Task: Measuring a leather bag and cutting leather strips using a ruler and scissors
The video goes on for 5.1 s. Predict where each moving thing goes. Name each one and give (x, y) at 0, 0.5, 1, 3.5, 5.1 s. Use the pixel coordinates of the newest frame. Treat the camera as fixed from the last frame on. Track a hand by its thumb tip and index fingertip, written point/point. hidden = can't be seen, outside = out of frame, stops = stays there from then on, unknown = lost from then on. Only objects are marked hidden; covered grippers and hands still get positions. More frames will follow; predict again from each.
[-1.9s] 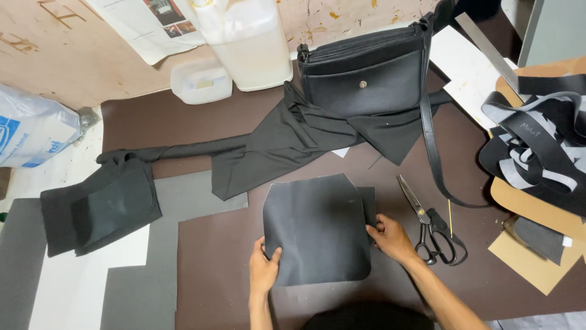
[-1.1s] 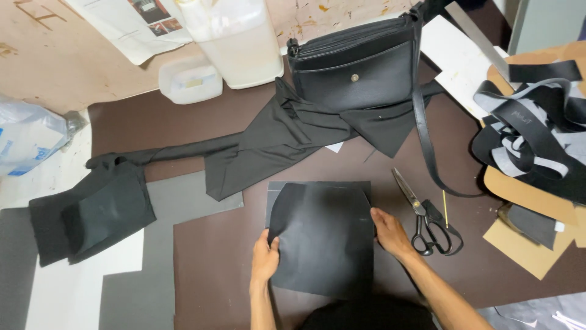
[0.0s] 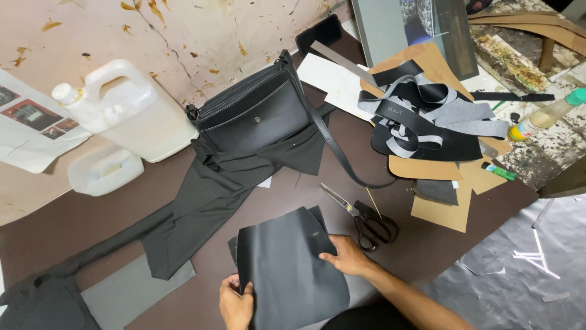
stack of black leather panels: (289, 270) (293, 269) (296, 238) (307, 218) (307, 218)
short labeled black leather strip: (405, 119) (405, 119) (405, 119) (405, 119) (481, 71)
left hand: (248, 284)/(238, 278) (248, 285)/(247, 295) (265, 287)/(252, 279) (299, 278)/(290, 260) unknown
right hand: (320, 255)/(322, 250) (324, 234)/(334, 241) (336, 228)/(338, 204) (343, 252)/(333, 235) (464, 54)/(465, 69)

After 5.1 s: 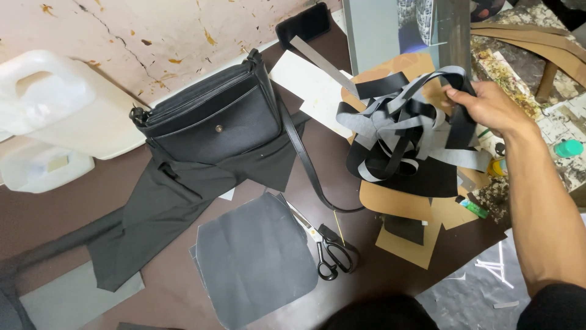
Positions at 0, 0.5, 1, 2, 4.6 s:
stack of black leather panels: (255, 258) (255, 258) (255, 258) (258, 262) (376, 134)
black leather shoulder bag: (212, 119) (212, 119) (212, 119) (212, 119) (201, 167)
short labeled black leather strip: (462, 115) (425, 106) (391, 165) outside outside
short labeled black leather strip: (430, 80) (433, 77) (360, 111) (175, 285) (175, 285)
right hand: (448, 91)/(447, 106) (463, 84)/(460, 84) (375, 130)/(380, 137) (272, 219)/(272, 213) (203, 141)/(206, 129)

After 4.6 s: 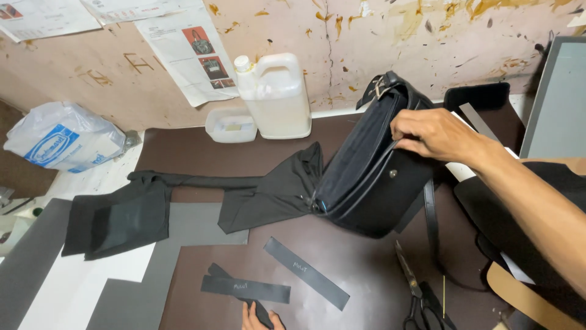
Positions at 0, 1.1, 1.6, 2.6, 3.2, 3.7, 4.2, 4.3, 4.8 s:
black leather shoulder bag: (377, 165) (327, 258) (326, 267) (331, 280) (331, 279) (336, 273) (319, 253) (314, 250) (315, 235)
long steel ruler: (479, 124) (479, 124) (479, 124) (479, 124) (479, 124) (479, 124) (476, 135) (475, 137) (473, 145)
left hand: (268, 307)/(253, 304) (273, 292)/(258, 272) (283, 283)/(260, 256) (285, 292)/(259, 273) (285, 293)/(255, 271) (273, 281)/(257, 264) (271, 268)/(262, 252) (271, 265)/(262, 247) (249, 223)/(264, 219)
right hand: (393, 146)/(401, 139) (344, 288)/(348, 293) (368, 329)/(370, 318) (427, 313)/(422, 299) (403, 289)/(412, 266) (505, 299)/(484, 274) unknown

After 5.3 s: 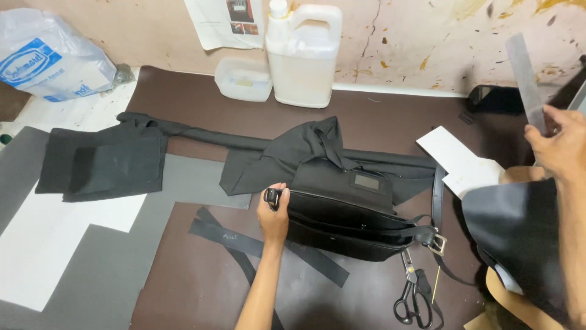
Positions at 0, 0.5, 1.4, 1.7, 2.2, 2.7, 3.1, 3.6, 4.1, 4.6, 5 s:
black leather shoulder bag: (346, 218) (344, 230) (330, 243) (342, 237) (355, 230) (355, 230) (355, 230) (350, 228) (351, 232) (355, 229) (359, 228)
long steel ruler: (538, 119) (536, 55) (415, 289) (437, 297) outside (446, 308) (402, 279) (390, 264) (371, 250) (391, 253) (421, 254)
left hand: (285, 191)/(281, 186) (279, 194)/(286, 189) (252, 224)/(260, 213) (280, 230)/(265, 215) (249, 226)/(241, 215) (290, 242)/(275, 227) (273, 241)/(259, 228) (259, 243)/(243, 231) (245, 242)/(230, 234) (248, 240)/(234, 232) (265, 241)/(249, 231)
right hand: (529, 126)/(545, 105) (528, 49)/(569, 7) (394, 277)/(391, 245) (410, 279)/(408, 251) (369, 294)/(365, 265) (355, 279)/(351, 255) (427, 206)/(409, 213) (450, 227)/(443, 215) (479, 251)/(483, 235) (479, 251)/(489, 250) (487, 236)/(497, 237)

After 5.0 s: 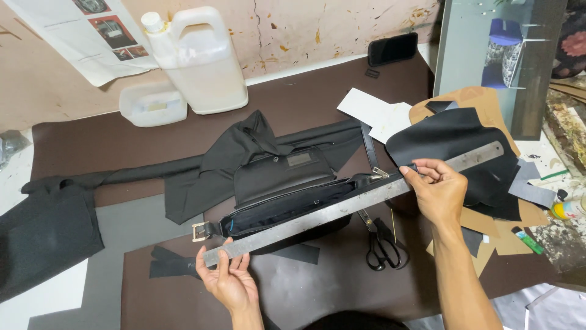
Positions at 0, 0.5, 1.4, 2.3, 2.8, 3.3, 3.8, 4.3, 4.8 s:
long steel ruler: (355, 204) (344, 204) (345, 201) (367, 193) (373, 193) stops
left hand: (220, 252)/(202, 249) (219, 256)/(201, 255) (221, 251)/(200, 251) (234, 246)/(224, 247) (242, 245)/(234, 239) (243, 240)/(237, 236) (240, 240)/(229, 231) (243, 239)/(236, 231) (244, 236)/(239, 228)
right hand: (404, 167)/(413, 164) (408, 167)/(416, 165) (406, 166)/(432, 161) (415, 164)/(435, 168) (416, 166)/(433, 167) (418, 170)/(463, 163) (413, 178)/(440, 166) (420, 178)/(445, 168) (421, 181)/(443, 170)

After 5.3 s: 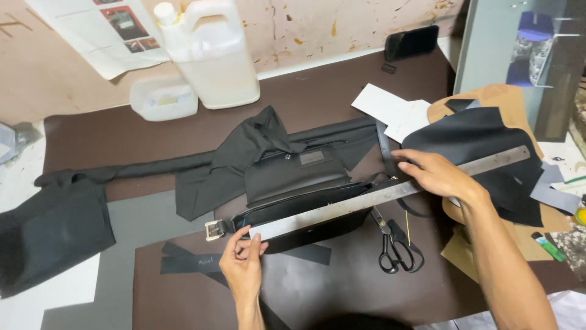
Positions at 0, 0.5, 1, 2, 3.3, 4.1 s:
right hand: (402, 163)/(392, 155) (405, 170)/(394, 167) (416, 174)/(416, 173) (420, 172)/(411, 171) (421, 173)/(413, 173) (426, 171)/(419, 174)

